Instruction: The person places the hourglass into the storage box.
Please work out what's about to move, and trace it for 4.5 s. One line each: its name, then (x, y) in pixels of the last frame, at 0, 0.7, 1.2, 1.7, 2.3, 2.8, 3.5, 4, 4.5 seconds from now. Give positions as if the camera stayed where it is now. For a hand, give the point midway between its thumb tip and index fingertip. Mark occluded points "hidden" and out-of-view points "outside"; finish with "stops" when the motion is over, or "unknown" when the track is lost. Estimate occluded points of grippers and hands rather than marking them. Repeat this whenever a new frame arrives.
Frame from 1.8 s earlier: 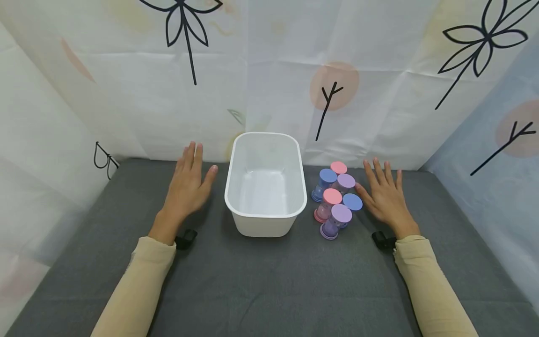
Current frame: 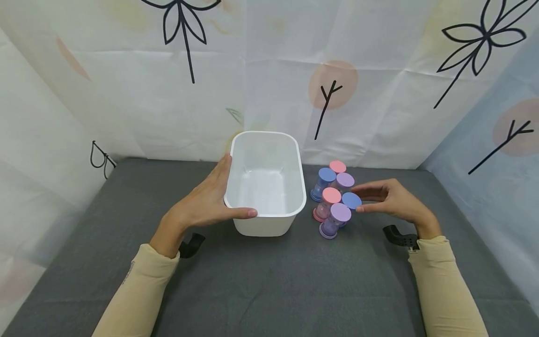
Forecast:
blue hourglass: (349, 206) (349, 206) (361, 199) (371, 185) (337, 144) (274, 128) (253, 141) (254, 157) (253, 163)
right hand: (355, 201) (349, 205) (364, 193) (376, 180) (338, 131) (270, 111) (245, 128) (245, 145) (244, 155)

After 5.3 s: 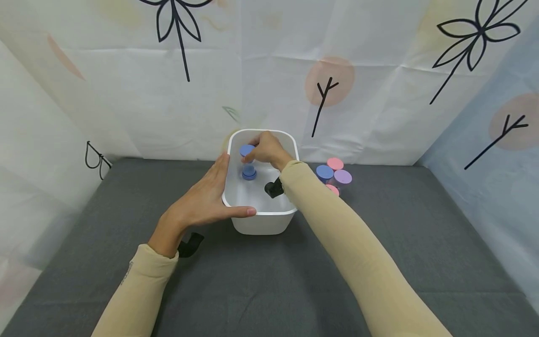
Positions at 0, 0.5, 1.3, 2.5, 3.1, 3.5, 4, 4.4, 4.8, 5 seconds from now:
right hand: (243, 155) (243, 156) (245, 145) (310, 154) (343, 190) (348, 200) (341, 211) (337, 213) (330, 217) (327, 220)

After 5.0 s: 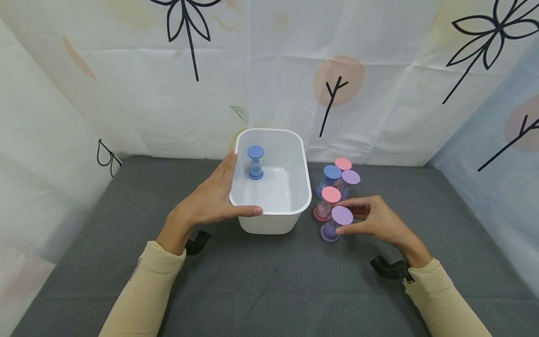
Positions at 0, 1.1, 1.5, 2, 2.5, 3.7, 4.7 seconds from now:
purple hourglass: (335, 224) (334, 229) (350, 218) (346, 180) (283, 141) (256, 161) (256, 176)
right hand: (335, 221) (332, 225) (350, 214) (345, 169) (276, 126) (243, 152) (248, 170)

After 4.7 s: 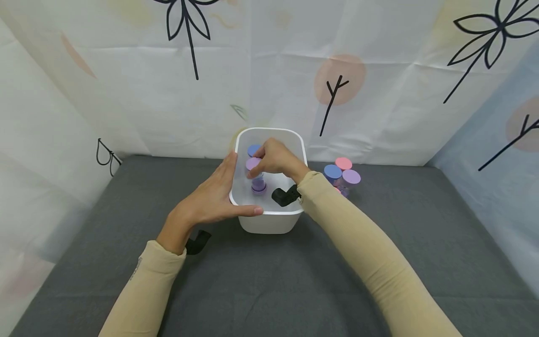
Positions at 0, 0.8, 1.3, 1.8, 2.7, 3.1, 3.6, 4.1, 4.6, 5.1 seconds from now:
right hand: (248, 169) (248, 171) (248, 166) (247, 160) (257, 146) (290, 149) (324, 173) (328, 193) stops

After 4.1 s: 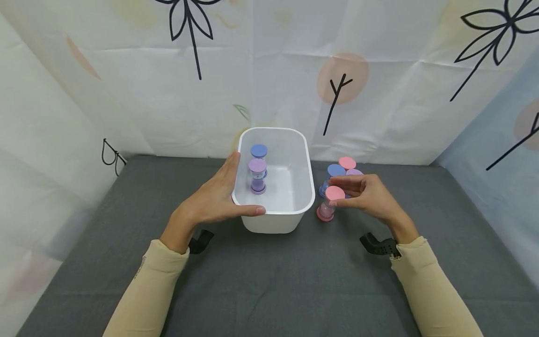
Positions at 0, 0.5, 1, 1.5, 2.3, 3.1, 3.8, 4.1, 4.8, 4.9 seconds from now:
pink hourglass: (330, 204) (330, 204) (331, 202) (339, 192) (335, 168) (265, 178) (262, 191) (258, 192) stops
right hand: (331, 193) (329, 199) (330, 196) (340, 186) (336, 158) (256, 171) (251, 186) stops

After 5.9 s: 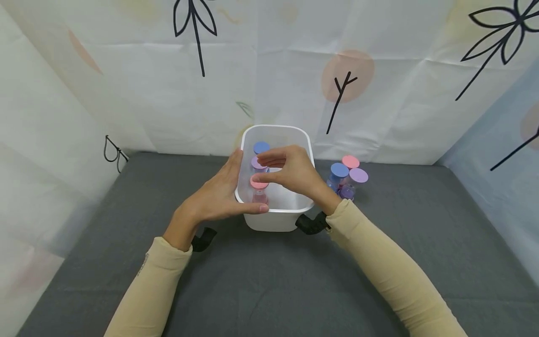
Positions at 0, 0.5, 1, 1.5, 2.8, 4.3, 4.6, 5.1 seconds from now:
purple hourglass: (353, 184) (353, 184) (353, 184) (353, 184) (351, 186) (364, 166) (343, 168) (300, 183)
right hand: (253, 169) (276, 170) (310, 174) (332, 165) (351, 179) (368, 153) (346, 156) (301, 174)

